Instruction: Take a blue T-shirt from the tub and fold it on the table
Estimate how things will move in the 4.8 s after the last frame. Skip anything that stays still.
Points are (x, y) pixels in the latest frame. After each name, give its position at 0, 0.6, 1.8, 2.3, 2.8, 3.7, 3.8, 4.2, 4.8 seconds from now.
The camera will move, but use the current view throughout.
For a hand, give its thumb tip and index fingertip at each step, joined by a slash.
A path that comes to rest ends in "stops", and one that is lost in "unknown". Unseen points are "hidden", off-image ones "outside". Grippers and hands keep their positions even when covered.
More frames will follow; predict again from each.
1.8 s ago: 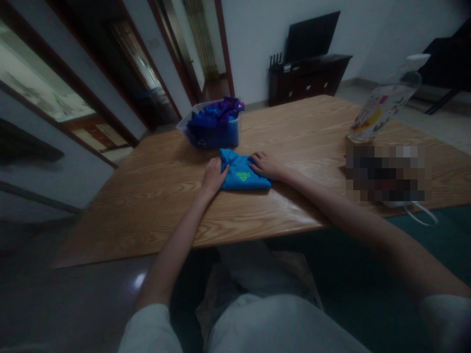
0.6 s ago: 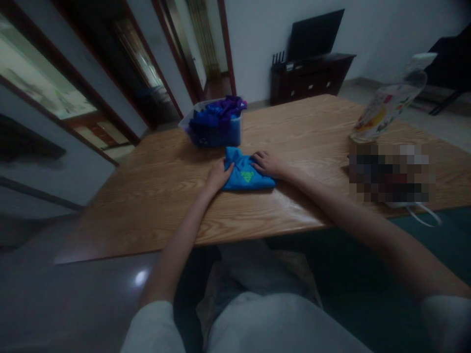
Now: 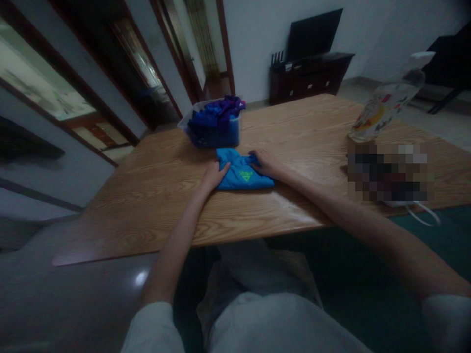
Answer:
left hand: (229, 163)/(225, 169) (227, 167)/(227, 169) (229, 164)/(224, 169) (227, 165)/(226, 169) (226, 169)/(228, 170) (224, 165)/(224, 165) (223, 165)/(224, 165) (243, 175)/(246, 167) (245, 177)/(251, 170)
right hand: (250, 164)/(247, 156) (236, 186)/(218, 186) (250, 166)/(243, 155) (245, 177)/(233, 174) (236, 195)/(225, 196) (259, 160)/(254, 144) (259, 161)/(253, 148) (258, 161)/(253, 153) (257, 161)/(253, 155)

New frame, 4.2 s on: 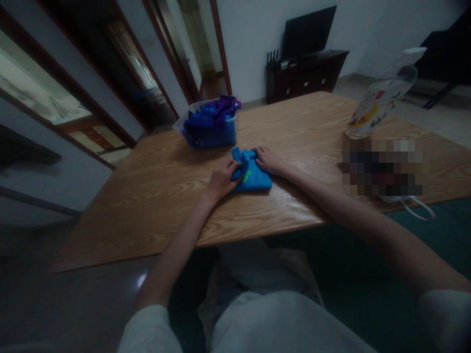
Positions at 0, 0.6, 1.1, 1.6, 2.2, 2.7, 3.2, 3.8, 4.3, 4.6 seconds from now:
blue T-shirt with green logo: (249, 173) (248, 175) (243, 172) (248, 173) (250, 175) (241, 172) (242, 173) (234, 176) (234, 174) (238, 175)
left hand: (240, 175)/(243, 167) (243, 176)/(248, 169) (228, 165)/(224, 166) (235, 171)/(238, 163) (247, 182)/(256, 176) (221, 166)/(220, 168) stops
right hand: (255, 160)/(250, 153) (255, 160)/(251, 155) (255, 160)/(252, 155) (255, 160)/(251, 155) (253, 164)/(251, 161) (256, 160)/(252, 157) (256, 161)/(252, 158) (244, 173)/(234, 171) (237, 183)/(231, 184) (246, 169)/(236, 166)

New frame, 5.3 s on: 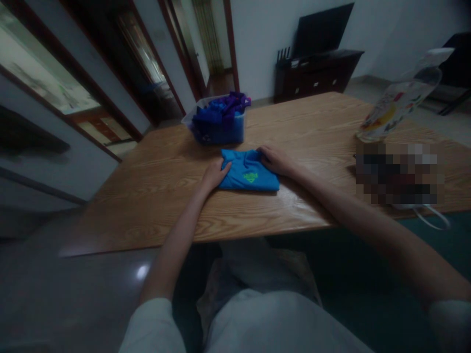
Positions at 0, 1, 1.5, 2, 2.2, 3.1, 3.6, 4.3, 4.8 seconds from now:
left hand: (231, 163)/(228, 167) (230, 163)/(229, 166) (232, 164)/(228, 167) (245, 172)/(247, 164) (256, 182)/(264, 178) (228, 161)/(226, 158) (230, 160)/(228, 163) (230, 160)/(229, 159) (231, 163)/(231, 157)
right hand: (262, 159)/(255, 155) (250, 169)/(240, 167) (264, 155)/(261, 150) (265, 157)/(261, 155) (263, 159)/(260, 156) (264, 154)/(259, 147) (251, 161)/(250, 158) (246, 170)/(241, 169) (262, 155)/(258, 151)

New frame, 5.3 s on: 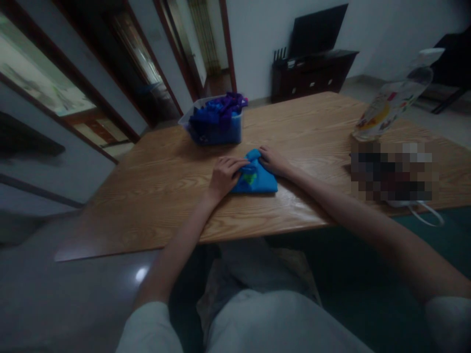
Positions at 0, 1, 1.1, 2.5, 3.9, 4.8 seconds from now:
left hand: (240, 170)/(249, 164) (227, 163)/(223, 156) (226, 162)/(222, 156) unknown
right hand: (258, 160)/(254, 159) (253, 156)/(252, 155) (252, 158)/(253, 154) (259, 152)/(256, 148) (257, 159)/(255, 161) (255, 162)/(255, 162)

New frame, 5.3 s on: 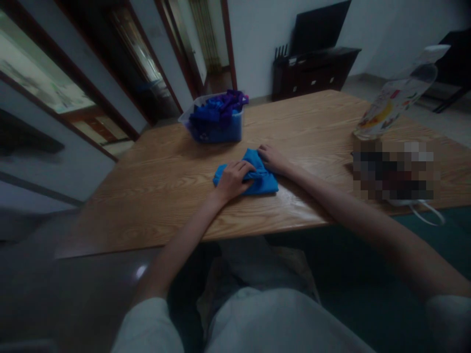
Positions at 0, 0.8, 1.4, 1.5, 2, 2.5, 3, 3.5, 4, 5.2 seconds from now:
blue T-shirt with green logo: (252, 176) (245, 172) (238, 172) (239, 172) (246, 173) (245, 175) (238, 175) (246, 172) stops
left hand: (250, 178)/(255, 173) (223, 162)/(221, 152) (222, 163)/(223, 154) (223, 164)/(223, 155) (224, 162)/(223, 154) (224, 161)/(224, 154) (223, 162)/(224, 154) (225, 162)/(224, 152) (226, 161)/(223, 161) (231, 161)/(230, 157)
right hand: (256, 159)/(255, 160) (251, 157)/(255, 159) (236, 187)/(233, 187) (235, 187)/(232, 187) (256, 155)/(253, 151) (250, 157)/(249, 155) (237, 183)/(234, 180) (257, 151)/(255, 148) (256, 157)/(250, 156) (255, 160)/(248, 154)

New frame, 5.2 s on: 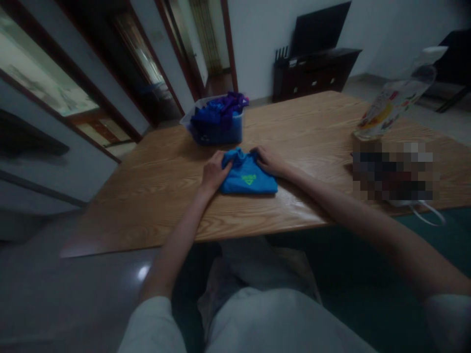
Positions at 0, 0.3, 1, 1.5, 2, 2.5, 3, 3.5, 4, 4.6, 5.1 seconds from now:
blue T-shirt with green logo: (248, 175) (246, 175) (252, 177) (252, 176) (245, 172) (239, 175) (237, 175) (245, 173) (242, 175) (238, 177) (246, 173)
left hand: (232, 162)/(231, 158) (226, 165)/(225, 163) (251, 175)/(251, 172) (245, 167)/(244, 163) (225, 162)/(223, 161) stops
right hand: (255, 161)/(249, 155) (256, 161)/(249, 159) (254, 164)/(249, 154) (254, 162)/(248, 156) (255, 158)/(251, 153) (246, 168)/(239, 161) (239, 179)/(234, 179) (255, 158)/(256, 158) (249, 163)/(247, 162) (242, 173)/(241, 173) (258, 156)/(261, 154)

